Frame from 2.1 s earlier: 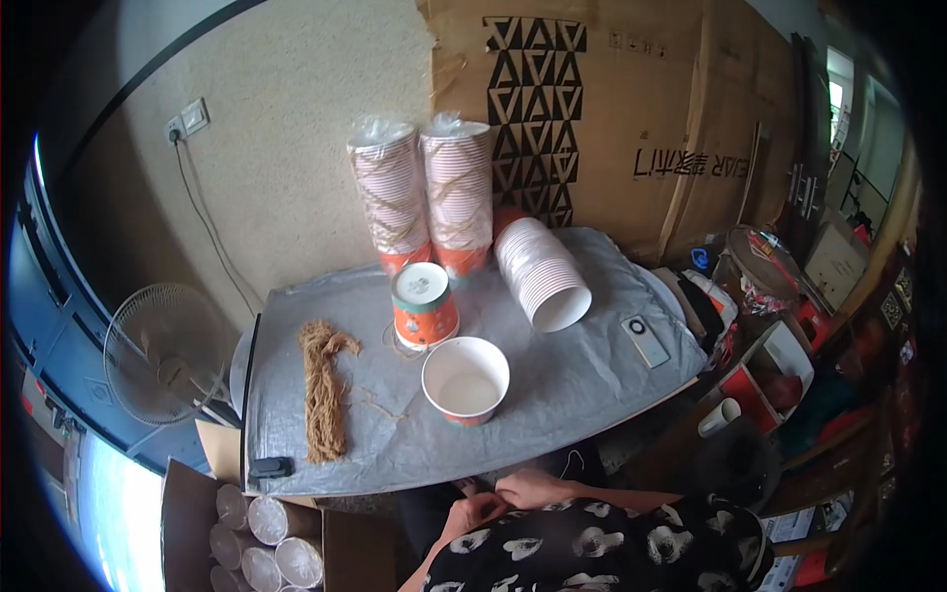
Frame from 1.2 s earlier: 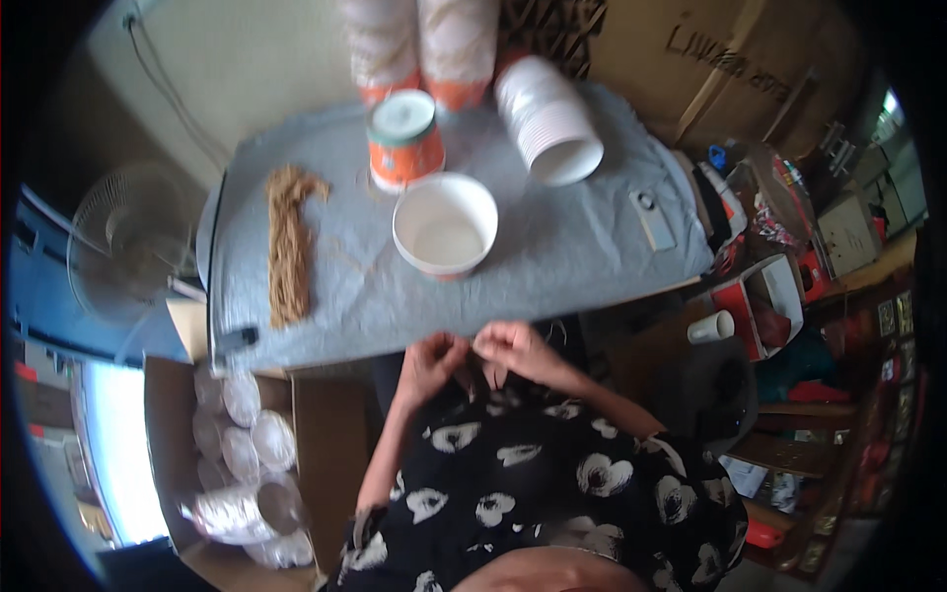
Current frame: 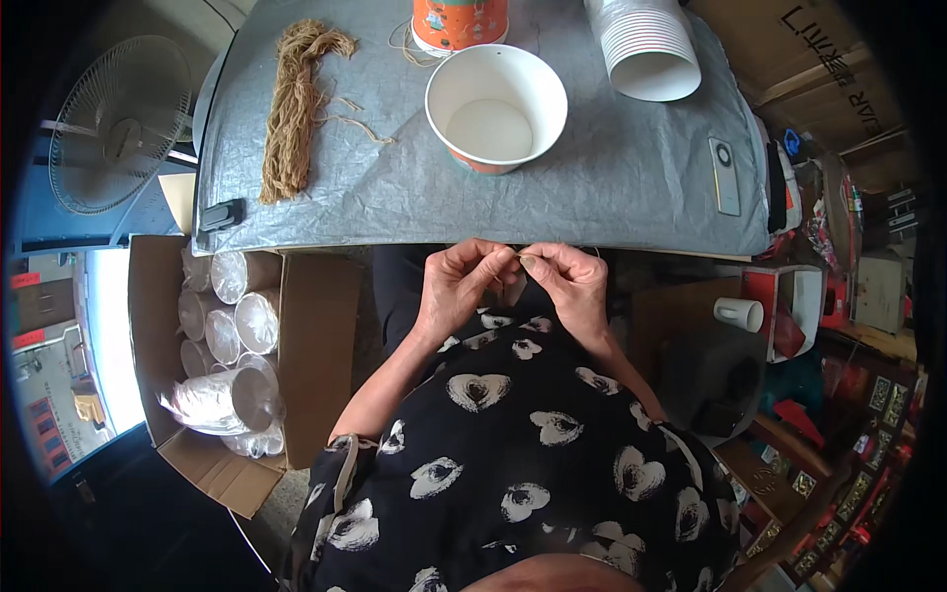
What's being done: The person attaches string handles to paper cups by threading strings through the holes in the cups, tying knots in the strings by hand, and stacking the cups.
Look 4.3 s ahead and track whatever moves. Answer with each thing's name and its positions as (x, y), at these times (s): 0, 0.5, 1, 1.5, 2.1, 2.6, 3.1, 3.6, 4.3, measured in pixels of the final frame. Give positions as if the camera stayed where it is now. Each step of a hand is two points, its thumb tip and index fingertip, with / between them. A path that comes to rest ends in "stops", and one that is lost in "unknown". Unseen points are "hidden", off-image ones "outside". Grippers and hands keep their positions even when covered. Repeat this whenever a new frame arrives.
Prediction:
orange paper cup with white inside: (496, 108) (496, 108) (510, 144) (523, 165) (527, 166) (528, 164) (524, 152) (508, 148) (510, 157)
piece of jute string: (519, 255) (530, 239) (551, 194) (529, 207) (525, 210) (524, 212) (518, 202) (519, 195) (525, 210)
left hand: (505, 252)/(511, 256) (502, 231)/(499, 235) (476, 220)/(492, 208) (485, 247)/(498, 228) (487, 247)/(502, 228) (491, 238)/(503, 227) (495, 228)/(513, 217) (497, 225)/(515, 216) (502, 234)/(509, 225)
right hand: (527, 257)/(522, 253) (548, 236)/(542, 243) (548, 194)/(550, 200) (527, 211)/(532, 218) (529, 212)/(534, 220) (531, 213)/(535, 219) (526, 196)/(529, 202) (525, 197)/(528, 208) (540, 209)/(545, 218)

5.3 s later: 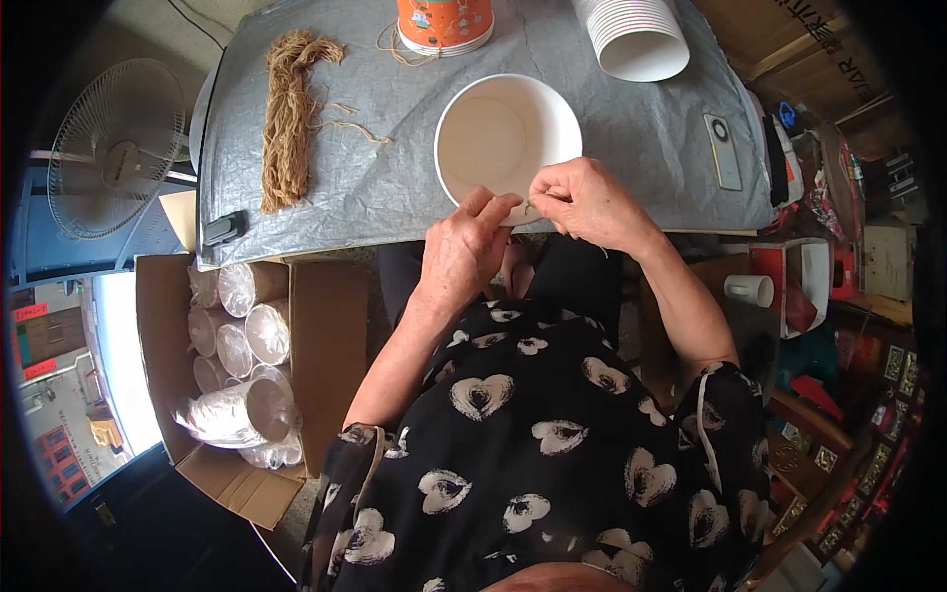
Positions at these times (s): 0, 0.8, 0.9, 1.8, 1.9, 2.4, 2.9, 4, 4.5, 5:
orange paper cup with white inside: (507, 147) (504, 142) (500, 139) (493, 126) (492, 126) (484, 133) (443, 128) (417, 117) stops
piece of jute string: (528, 203) (527, 204) (524, 200) (516, 122) (515, 121) (523, 124) (514, 147) (491, 179) (489, 172) (484, 172)
left hand: (506, 223)/(515, 203) (507, 217)/(519, 208) (505, 214)/(516, 205) (494, 149)/(504, 147) (494, 150)/(504, 147) (501, 162)/(515, 156) (477, 147)/(464, 117) (490, 191)/(497, 192) (495, 190)/(502, 191) (482, 185)/(489, 185)
right hand: (540, 198)/(549, 210) (536, 202)/(540, 207) (535, 197)/(536, 197) (516, 152)/(519, 132) (512, 154)/(519, 133) (519, 147)/(526, 140) (536, 160)/(538, 156) (536, 206)/(524, 205) (508, 200)/(501, 211) (527, 202)/(519, 184)

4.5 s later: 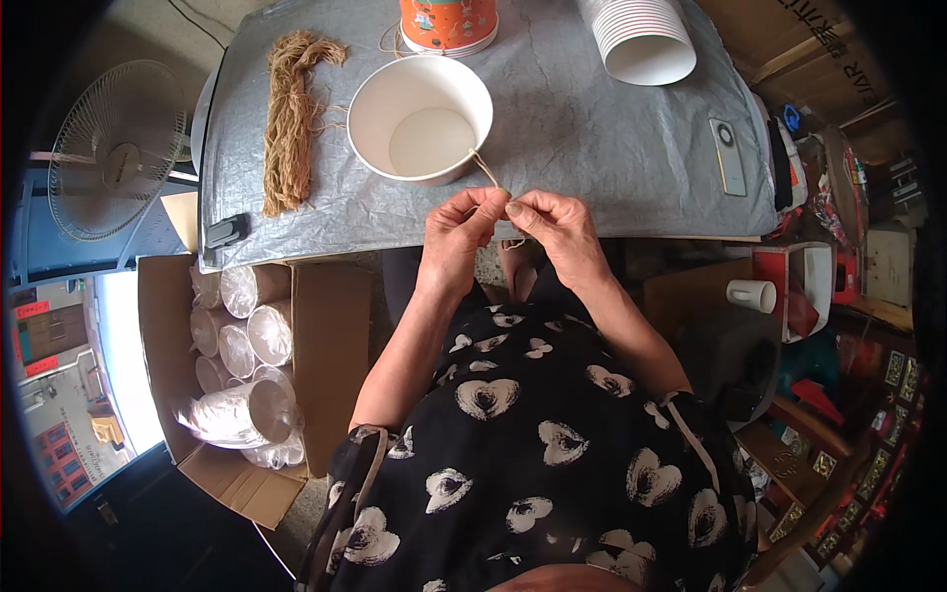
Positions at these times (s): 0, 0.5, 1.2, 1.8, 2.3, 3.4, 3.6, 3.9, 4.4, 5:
piece of jute string: (493, 178) (487, 178) (502, 201) (521, 177) (518, 163) (528, 156) (522, 162) (517, 162) (513, 162) (521, 166)
left hand: (498, 196)/(505, 197) (485, 191)/(492, 191) (473, 171)/(477, 167) (487, 157)/(490, 162) (514, 132)/(515, 136) (510, 162)/(512, 170) (507, 169)/(506, 170) (503, 175)/(501, 167) (500, 172)/(500, 159) (495, 150)/(494, 153)
right hand: (511, 207)/(505, 218) (531, 209)/(523, 191) (508, 216)/(506, 213) (542, 188)/(540, 188) (532, 167)/(537, 160) (539, 144)/(538, 152) (534, 143)/(533, 151) (522, 149)/(518, 158) (518, 160)/(516, 170) (517, 181)/(523, 163)

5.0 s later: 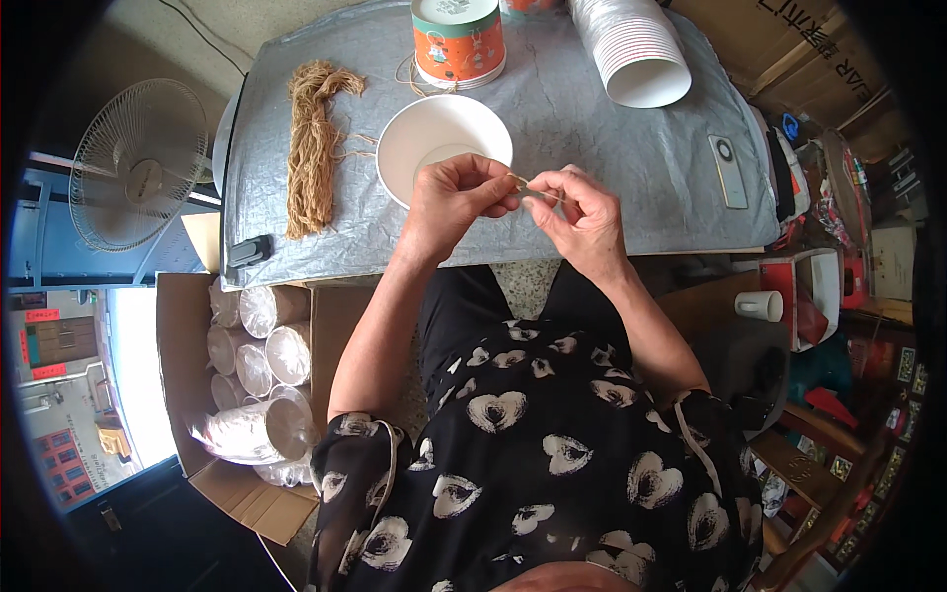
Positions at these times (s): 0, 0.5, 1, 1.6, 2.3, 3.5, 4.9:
left hand: (508, 176)/(508, 179) (514, 185)/(512, 186) (515, 186)/(515, 185) (522, 193)/(521, 190) (520, 198)/(520, 197) (516, 192)/(510, 196) (503, 203)/(522, 198)
right hand: (529, 204)/(534, 188) (526, 201)/(528, 192) (531, 198)/(529, 197) (536, 187)/(535, 190) stops

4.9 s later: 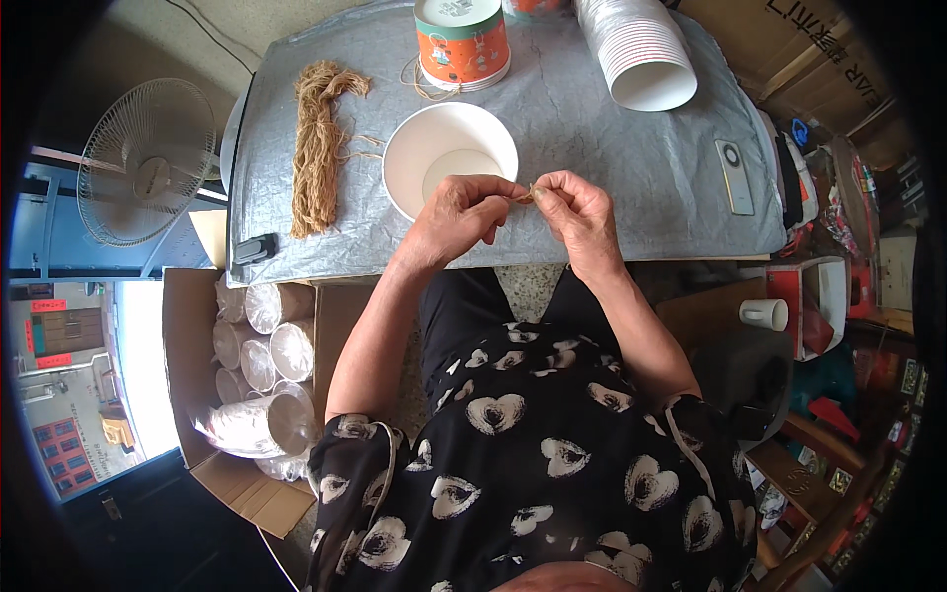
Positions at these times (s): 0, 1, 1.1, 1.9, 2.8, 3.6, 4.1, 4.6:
piece of jute string: (530, 192) (550, 220) (550, 220) (581, 200) (573, 181) (601, 191) (517, 261) (507, 256)
left hand: (501, 207)/(521, 202) (528, 216)/(533, 206) (526, 217)/(532, 207) (463, 224)/(450, 200) (599, 273)/(603, 238) (472, 261)/(471, 260) (494, 270)/(493, 260) (492, 259)/(490, 261)
right hand: (537, 189)/(532, 192) (563, 231)/(565, 234) (564, 232)/(567, 236) (624, 213)/(617, 207) (614, 205)/(597, 194) (628, 190)/(615, 185) (528, 238)/(522, 212) (514, 257)/(514, 256)

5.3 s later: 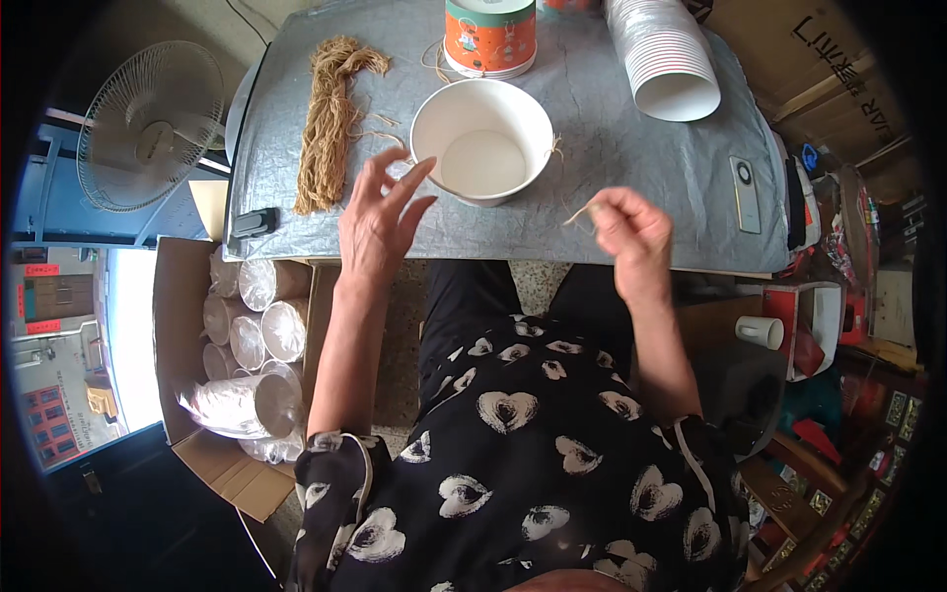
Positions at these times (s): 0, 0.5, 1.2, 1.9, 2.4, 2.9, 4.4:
orange paper cup with white inside: (481, 142) (506, 145) (507, 200) (506, 202) (508, 204) (478, 169) (521, 149)
piece of jute string: (587, 207) (524, 161) (507, 248) (504, 256) (503, 263) (517, 192) (543, 135)
left hand: (433, 200)/(433, 166) (462, 197)/(462, 167) (479, 277)/(486, 270) (485, 278)/(487, 269) (480, 285)/(494, 270) (488, 232)/(491, 226) (521, 184)/(530, 189)
right hand: (595, 207)/(590, 205) (531, 162)/(527, 169) (513, 250)/(522, 256) (516, 255)/(522, 262) (514, 259)/(520, 265) (535, 212)/(538, 185) (537, 190)/(546, 181)

